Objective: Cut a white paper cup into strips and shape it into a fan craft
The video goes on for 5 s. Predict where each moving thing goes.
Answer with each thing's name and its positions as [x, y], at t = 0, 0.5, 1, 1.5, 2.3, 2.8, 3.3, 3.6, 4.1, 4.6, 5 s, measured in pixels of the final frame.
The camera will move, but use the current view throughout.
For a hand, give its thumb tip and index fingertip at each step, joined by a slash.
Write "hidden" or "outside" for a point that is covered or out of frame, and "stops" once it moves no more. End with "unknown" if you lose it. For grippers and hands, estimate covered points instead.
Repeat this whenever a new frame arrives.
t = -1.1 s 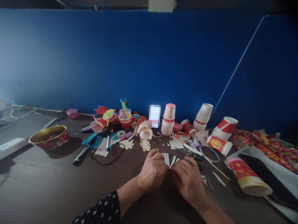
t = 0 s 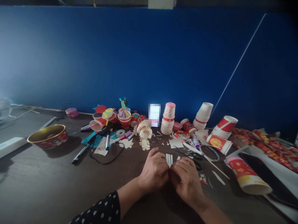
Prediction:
white paper cup cut into radiating strips: [169, 168] [170, 165] [170, 166] [169, 165] [165, 170] [166, 172] [166, 171] [167, 170] [166, 173] [165, 171] [164, 170]
left hand: [167, 169]/[167, 173] [167, 164]/[168, 164] [166, 164]/[166, 169] [166, 168]/[167, 171] [173, 186]/[179, 171] [173, 208]/[174, 167] [182, 196]/[170, 163] [178, 170]/[173, 152] [173, 187]/[178, 166] [173, 184]/[175, 162] [173, 174]/[172, 157]
right hand: [173, 169]/[171, 175] [175, 166]/[171, 168] [176, 166]/[171, 169] [176, 166]/[170, 167] [179, 185]/[166, 178] [175, 214]/[170, 175] [178, 190]/[176, 165] [178, 188]/[173, 167] [177, 185]/[175, 167] outside/[168, 212] [186, 213]/[183, 176]

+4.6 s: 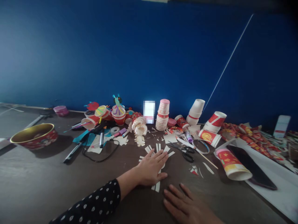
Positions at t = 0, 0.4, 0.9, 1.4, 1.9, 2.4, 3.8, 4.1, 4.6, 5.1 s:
white paper cup cut into radiating strips: [160, 165] [159, 164] [161, 164] [161, 164] [163, 169] [166, 170] [163, 165] stops
left hand: [168, 176]/[169, 156] [167, 167]/[166, 152] [161, 166]/[166, 154] [163, 168]/[164, 154] [167, 186]/[161, 152] [167, 182]/[163, 151] [154, 202]/[154, 188] [154, 201]/[155, 186] [162, 168]/[167, 161] [164, 174]/[163, 154]
right hand: outside/[163, 201] [179, 201]/[177, 168] outside/[175, 184] [184, 200]/[180, 169] [166, 188]/[163, 162] [153, 168]/[157, 145] [145, 165]/[146, 148] [151, 159]/[149, 144] [167, 167]/[165, 150] [164, 177]/[163, 155]

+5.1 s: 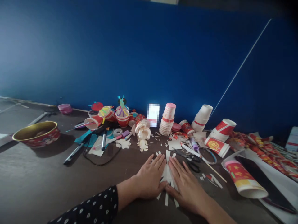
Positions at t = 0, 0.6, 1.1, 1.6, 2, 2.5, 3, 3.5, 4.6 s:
left hand: [168, 184]/[167, 161] [173, 187]/[171, 157] [173, 186]/[170, 160] [174, 189]/[172, 159] [173, 187]/[171, 159] [174, 190]/[171, 160] [170, 188]/[173, 163] [168, 179]/[167, 155] [170, 201]/[171, 165]
right hand: [167, 187]/[167, 162] [173, 183]/[171, 159] [171, 183]/[170, 161] [171, 185]/[168, 162] [170, 185]/[168, 163] [172, 183]/[170, 160] [175, 191]/[172, 162] [174, 185]/[173, 159] [176, 188]/[173, 162]

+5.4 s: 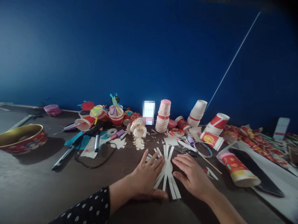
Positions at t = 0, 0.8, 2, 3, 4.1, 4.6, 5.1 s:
thin wooden stick: [210, 162] [210, 162] [210, 162] [209, 160] [195, 150] [188, 154] [177, 160]
left hand: [169, 198]/[167, 161] [171, 202]/[173, 165] [159, 154]/[162, 142] [173, 201]/[175, 164] [173, 205]/[176, 165] [167, 189]/[170, 155] [166, 189]/[171, 165]
right hand: [173, 172]/[171, 161] [168, 180]/[167, 163] [170, 189]/[165, 162] [207, 157]/[205, 160] [199, 153]/[196, 154] [193, 156]/[191, 156] [191, 162]/[188, 162]

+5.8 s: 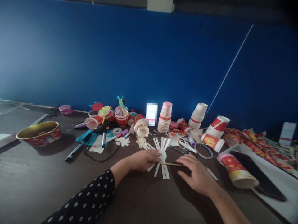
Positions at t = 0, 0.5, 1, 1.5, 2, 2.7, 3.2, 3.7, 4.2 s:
thin wooden stick: [176, 164] [184, 173] [191, 162] [190, 175] [187, 184] [187, 171] [189, 173] stops
left hand: [155, 163]/[163, 162] [166, 177]/[165, 172] [161, 168]/[160, 173] [160, 168]/[161, 172] [161, 168]/[160, 172] [163, 170]/[163, 175] [168, 183]/[164, 177] [167, 179]/[163, 179] [168, 178]/[162, 179]
right hand: [181, 170]/[175, 162] [176, 168]/[171, 168] [183, 162]/[178, 165] [181, 172]/[175, 173] [176, 182]/[169, 181] [176, 169]/[173, 173] [177, 171]/[172, 176] [176, 174]/[172, 177] [173, 177]/[170, 180]

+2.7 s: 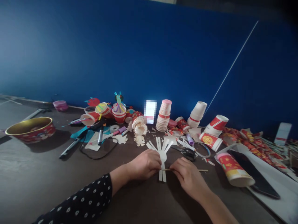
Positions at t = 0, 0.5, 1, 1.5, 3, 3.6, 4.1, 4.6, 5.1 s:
left hand: [161, 169]/[161, 174] [165, 181]/[162, 176] [165, 177]/[161, 177] [165, 176]/[160, 178] [159, 176]/[161, 175] [162, 173]/[162, 175] [161, 170]/[161, 174] [161, 172]/[162, 174] [162, 174]/[163, 176]
right hand: [174, 168]/[170, 172] [175, 170]/[170, 174] [174, 173]/[170, 176] [170, 176]/[168, 178] [167, 171]/[167, 177] [169, 171]/[167, 176] [168, 174]/[167, 179] [170, 175]/[169, 182] [169, 174]/[169, 181]

